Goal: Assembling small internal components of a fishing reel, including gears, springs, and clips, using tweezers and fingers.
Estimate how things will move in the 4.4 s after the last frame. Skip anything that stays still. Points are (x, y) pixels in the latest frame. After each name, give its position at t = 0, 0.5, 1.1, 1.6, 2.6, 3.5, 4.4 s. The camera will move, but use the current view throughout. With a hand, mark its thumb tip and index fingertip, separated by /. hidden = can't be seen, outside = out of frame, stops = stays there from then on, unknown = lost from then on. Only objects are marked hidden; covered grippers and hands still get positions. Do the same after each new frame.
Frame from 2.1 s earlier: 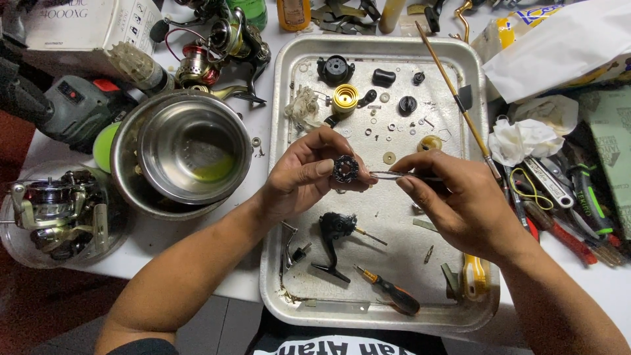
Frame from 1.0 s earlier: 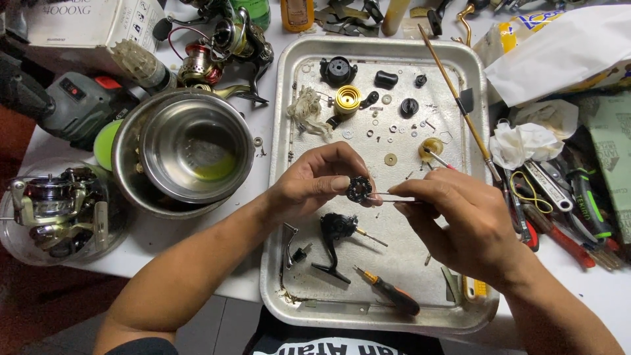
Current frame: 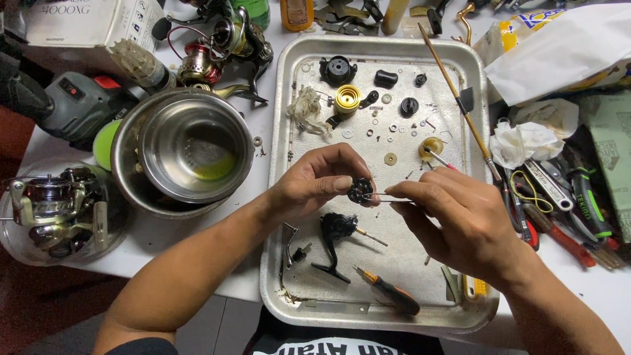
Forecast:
black round roller clutch housing: (361, 190) (360, 190) (361, 188) (327, 135) (316, 120) (310, 121) (331, 131)
metal tweezers: (398, 198) (403, 198) (441, 158) (448, 133) (405, 161) (366, 253) (462, 199)
black reel body with shaft: (336, 227) (336, 227) (336, 227) (336, 227) (336, 227) (321, 225) (324, 233)
left hand: (347, 184)/(364, 177) (346, 181)/(364, 179) (345, 181)/(369, 168) (310, 131)/(326, 120) (298, 117)/(314, 107) (291, 118)/(307, 104) (316, 128)/(329, 117)
right hand: (399, 202)/(392, 192) (404, 203)/(398, 189) (425, 174)/(435, 150) (448, 145)/(453, 130) (407, 171)/(409, 160) (368, 263)/(373, 251) (464, 210)/(450, 193)

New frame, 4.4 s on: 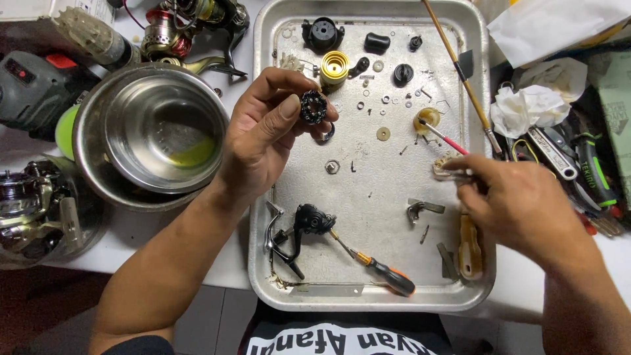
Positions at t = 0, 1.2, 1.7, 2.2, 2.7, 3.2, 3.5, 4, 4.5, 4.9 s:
black round roller clutch housing: (313, 107) (312, 109) (311, 110) (312, 111) (364, 157) (364, 167) (358, 159) (353, 159) (353, 161) (349, 156)
metal tweezers: (459, 175) (458, 160) (459, 157) (455, 156) (414, 185) (407, 189) (410, 189) (413, 187) (414, 188) (428, 168)
left hand: (295, 104)/(309, 91) (293, 106)/(308, 93) (292, 107)/(307, 93) (293, 110)/(308, 95) (358, 159)/(366, 143) (354, 168)/(364, 152) (345, 156)/(357, 142) (340, 152)/(353, 142) (339, 157)/(353, 145) (335, 152)/(349, 140)
right hand: (461, 186)/(447, 168) (450, 166)/(482, 167) (454, 166)/(483, 170) (449, 163)/(475, 168) (410, 197)/(425, 190) (401, 198)/(419, 198) (407, 201)/(421, 198) (403, 197)/(415, 187) (412, 200)/(420, 193) (426, 182)/(435, 174)

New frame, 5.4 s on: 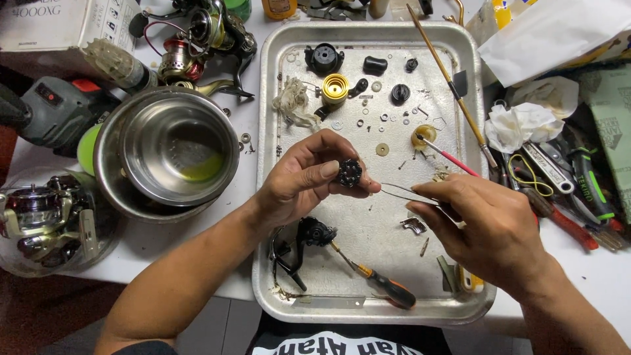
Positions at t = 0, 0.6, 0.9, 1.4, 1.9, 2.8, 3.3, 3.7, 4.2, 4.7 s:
black round roller clutch housing: (349, 173) (349, 174) (348, 179) (349, 181) (348, 181) (349, 188) (350, 190) (350, 191) (352, 189) (353, 195)
metal tweezers: (411, 194) (410, 202) (412, 201) (413, 204) (409, 203) (408, 196) (408, 198) (408, 200) (408, 198) (401, 204)
left hand: (336, 169)/(349, 159) (334, 171)/(349, 159) (333, 176)/(350, 164) (336, 178)/(353, 165) (335, 178)/(351, 166) (336, 186)/(353, 173) (336, 186)/(355, 174) (336, 187)/(355, 173) (337, 183)/(356, 172) (336, 188)/(360, 177)
right hand: (411, 210)/(420, 192) (410, 217)/(418, 201) (415, 215)/(419, 199) (412, 220)/(422, 204) (409, 217)/(416, 202) (409, 208)/(411, 201) (407, 210)/(408, 204) (409, 209)/(410, 206) (412, 209)/(415, 198) (403, 215)/(405, 199)

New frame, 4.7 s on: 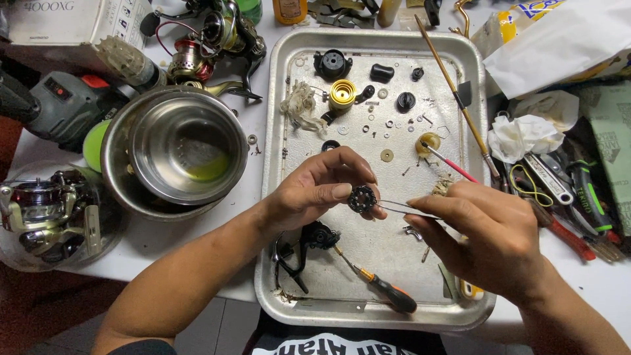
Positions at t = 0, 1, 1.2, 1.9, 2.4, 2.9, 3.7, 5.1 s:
black round roller clutch housing: (362, 198) (364, 203) (364, 203) (365, 202) (364, 201) (365, 202) (358, 185) (333, 158)
metal tweezers: (409, 209) (402, 217) (402, 217) (401, 216) (403, 217) (403, 216) (414, 194) (408, 213)
red-handled grease brush: (458, 169) (458, 169) (458, 169) (458, 169) (458, 169) (458, 169) (458, 169) (444, 161)
left hand: (346, 191)/(369, 181) (350, 196)/(370, 186) (350, 196)/(369, 186) (351, 196)/(370, 187) (349, 193)/(368, 185) (350, 194)/(368, 186) (345, 178)/(362, 170) (317, 157)/(334, 142)
right hand: (410, 219)/(413, 204) (404, 228)/(412, 209) (404, 228)/(412, 209) (403, 228)/(411, 209) (405, 229)/(413, 209) (406, 229)/(412, 208) (410, 203)/(420, 193) (439, 178)/(448, 197)

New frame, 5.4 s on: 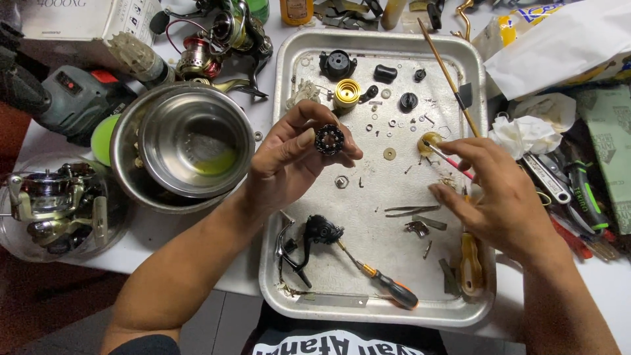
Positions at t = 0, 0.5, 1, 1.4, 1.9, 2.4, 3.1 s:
black round roller clutch housing: (328, 139) (327, 132) (333, 140) (353, 168) (371, 178) (381, 173) (383, 190)
black ring-shaped cover: hidden hidden (363, 140) (386, 177) (425, 152) (436, 159) (430, 178)
left hand: (312, 136)/(329, 122) (308, 129)/(328, 115) (315, 134)/(337, 120) (337, 163)/(357, 150) (356, 180)/(370, 157) (370, 178)/(381, 148) (366, 175)/(382, 154)
right hand: (435, 190)/(443, 146) (358, 171)/(358, 135) (369, 158)/(364, 130) (386, 192)/(380, 165) (420, 177)/(420, 144) (390, 200)/(396, 154) (386, 200)/(379, 175)

